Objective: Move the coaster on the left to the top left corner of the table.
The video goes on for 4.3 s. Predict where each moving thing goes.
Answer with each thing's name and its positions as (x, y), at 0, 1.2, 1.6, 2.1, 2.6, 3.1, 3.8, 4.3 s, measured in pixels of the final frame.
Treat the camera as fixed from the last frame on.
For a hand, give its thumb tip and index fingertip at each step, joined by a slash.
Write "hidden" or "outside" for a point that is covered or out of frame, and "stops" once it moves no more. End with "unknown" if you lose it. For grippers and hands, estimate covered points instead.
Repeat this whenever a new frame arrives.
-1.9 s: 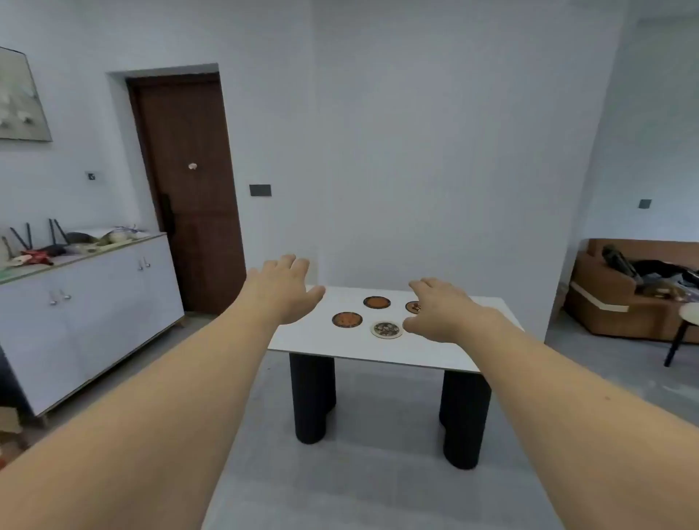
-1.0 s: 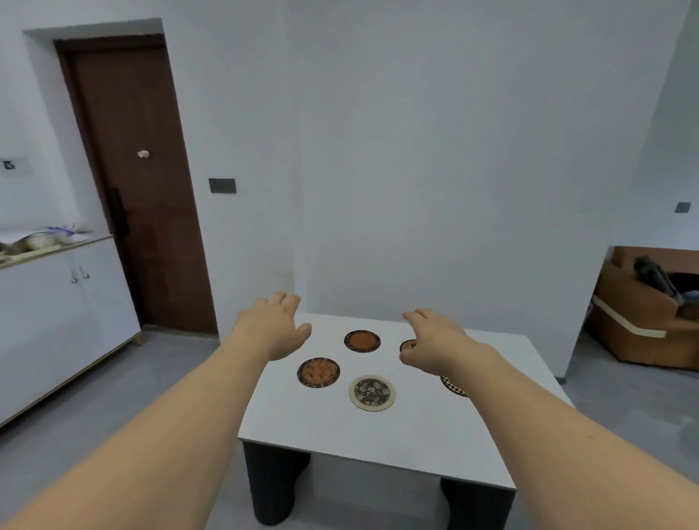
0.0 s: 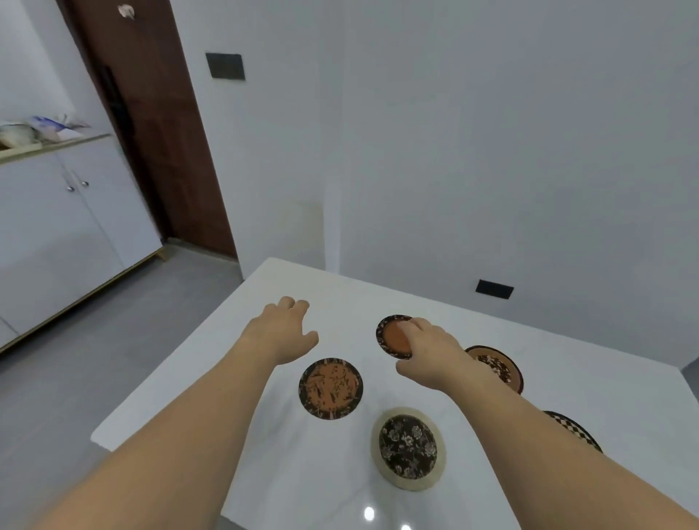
brown coaster with branch pattern: (331, 388) (332, 388) (331, 391) (301, 366) (243, 330) (231, 326) stops
left hand: (314, 331)/(303, 302) (312, 371)/(308, 368) (300, 370)/(303, 370) (267, 354)/(272, 355) (212, 318)/(215, 319) (204, 313)/(208, 313) stops
right hand: (400, 363)/(399, 327) (354, 376)/(357, 371) (359, 375)/(357, 375) (328, 348)/(324, 346) (268, 314)/(265, 312) (255, 308)/(254, 309) (257, 314)/(257, 314) (257, 316)/(257, 316)

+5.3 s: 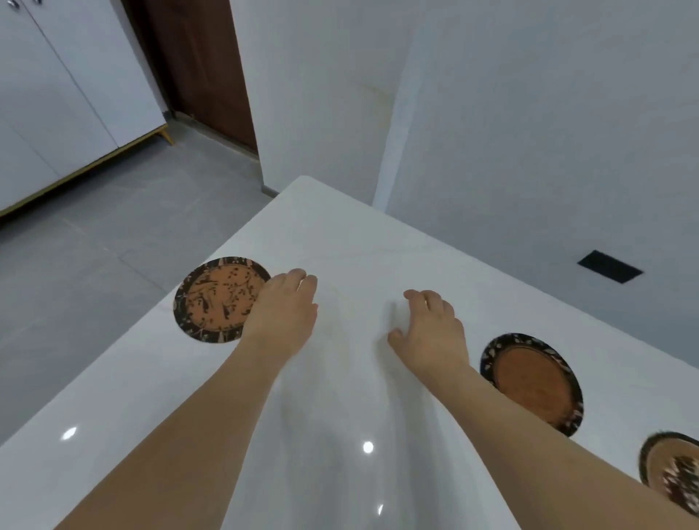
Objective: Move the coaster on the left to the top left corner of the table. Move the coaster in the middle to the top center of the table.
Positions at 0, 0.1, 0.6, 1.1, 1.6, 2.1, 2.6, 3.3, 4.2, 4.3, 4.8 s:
plain brown coaster with dark leafy rim: (532, 382) (532, 382) (532, 382) (530, 387) (529, 386) (493, 316) (490, 307) (487, 308) (485, 307) (486, 307) (493, 304)
left hand: (312, 302)/(309, 280) (351, 304)/(350, 280) (490, 340)/(488, 314) (509, 360)/(500, 348) (493, 342)/(495, 346) (459, 284)/(461, 287) (464, 274)/(462, 278) (463, 271)/(458, 278) (463, 271)/(456, 276) (463, 271)/(456, 277) (469, 275)/(453, 266)
right hand: (398, 327)/(408, 290) (441, 337)/(450, 301) (584, 391)/(588, 357) (574, 391)/(581, 379) (591, 389)/(582, 385) (550, 312)/(544, 310) (542, 308)/(537, 298) (535, 307)/(533, 303) (535, 306)/(533, 303) (535, 305)/(533, 302) (549, 301)/(550, 291)

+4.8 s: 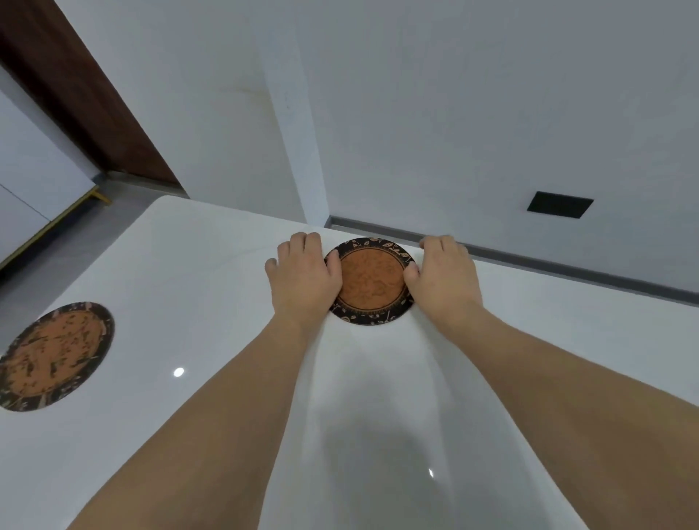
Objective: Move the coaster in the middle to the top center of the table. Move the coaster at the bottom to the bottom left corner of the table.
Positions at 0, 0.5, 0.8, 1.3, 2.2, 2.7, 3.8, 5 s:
cream-rimmed floral coaster: outside outside outside outside (303, 476) (288, 454) (271, 517) outside
left hand: (328, 257)/(314, 251) (326, 327)/(307, 290) (326, 426)/(306, 381) outside (203, 521)/(202, 521) (196, 472)/(212, 458) (185, 527)/outside outside
right hand: (418, 260)/(424, 248) (435, 341)/(437, 289) (441, 442)/(442, 386) outside outside (326, 518)/outside outside outside

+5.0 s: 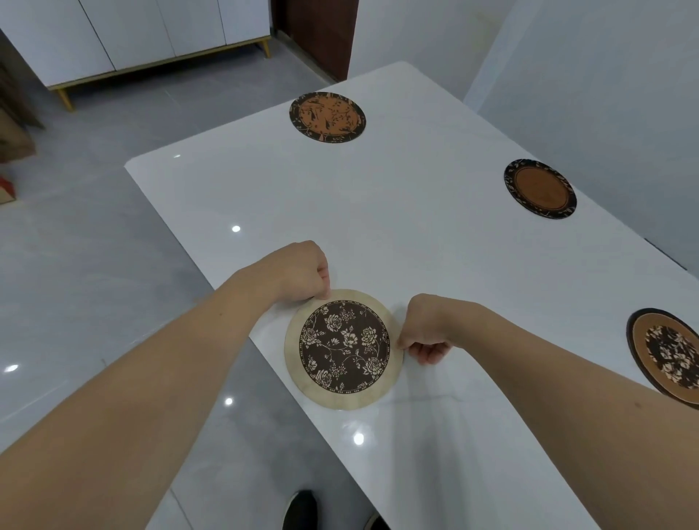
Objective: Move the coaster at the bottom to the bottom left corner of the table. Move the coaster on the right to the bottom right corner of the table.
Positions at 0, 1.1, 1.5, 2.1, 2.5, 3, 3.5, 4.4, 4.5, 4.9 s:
left hand: (321, 294)/(321, 292) (314, 292)/(316, 296) (368, 246)/(362, 224) outside outside unknown
right hand: (406, 343)/(409, 349) (400, 351)/(404, 355) (468, 297)/(469, 273) outside unknown

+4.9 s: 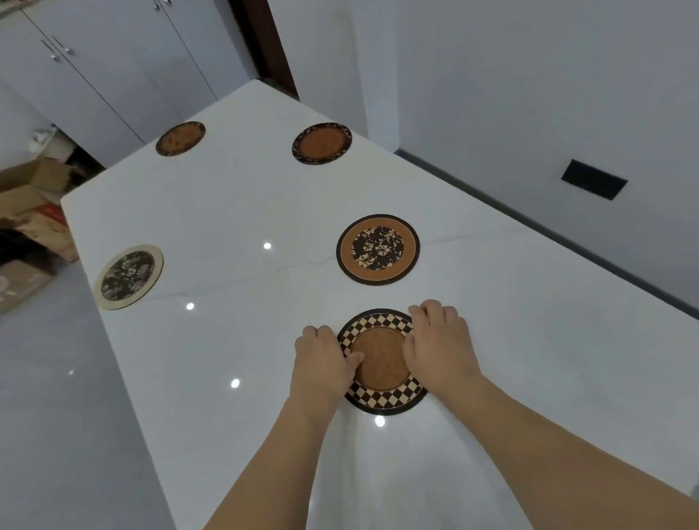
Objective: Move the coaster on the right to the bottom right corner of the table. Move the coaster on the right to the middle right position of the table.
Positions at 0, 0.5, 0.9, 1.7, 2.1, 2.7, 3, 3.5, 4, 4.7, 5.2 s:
checkered-rim coaster: (382, 361) (383, 361) (380, 372) (232, 466) (230, 467) (231, 469) (229, 470) (226, 472) stops
left hand: (362, 348)/(335, 339) (361, 348)/(335, 333) (326, 352)/(330, 346) (174, 454)/(174, 451) (171, 455)/(172, 455) (177, 450)/(178, 457) (174, 452)/(176, 456) (172, 454)/(177, 457) (235, 391)/(217, 352) (361, 258)/(337, 252) (348, 257)/(342, 254)
right hand: (413, 336)/(415, 319) (413, 342)/(412, 320) (412, 336)/(405, 321) (257, 416)/(259, 411) (258, 422)/(262, 420) (259, 422)/(259, 427) (257, 424)/(258, 427) (256, 424)/(258, 427) (302, 366)/(304, 341) (406, 232)/(405, 222) (413, 228)/(411, 222)

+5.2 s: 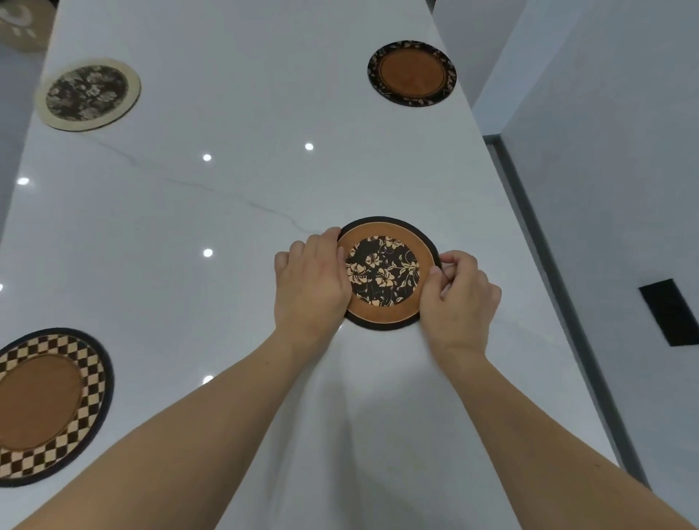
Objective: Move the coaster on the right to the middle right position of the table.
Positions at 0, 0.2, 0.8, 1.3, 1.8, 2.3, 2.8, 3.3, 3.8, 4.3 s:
floral coaster with orange ring: (382, 272) (382, 275) (381, 335) (374, 339) (420, 332) (491, 330) (503, 326) stops
left hand: (335, 249)/(334, 237) (335, 247)/(335, 238) (319, 315)/(325, 298) (312, 337)/(311, 330) (352, 320)/(359, 326) (420, 321)/(416, 329) (436, 315)/(436, 324) (440, 315)/(440, 327) (443, 313)/(441, 324) (438, 316)/(432, 312)
right hand: (438, 266)/(441, 255) (439, 266)/(444, 242) (434, 321)/(431, 298) (427, 323)/(426, 306) (468, 303)/(471, 287) (546, 303)/(538, 296) (558, 302)/(553, 300) (559, 300)/(550, 296) stops

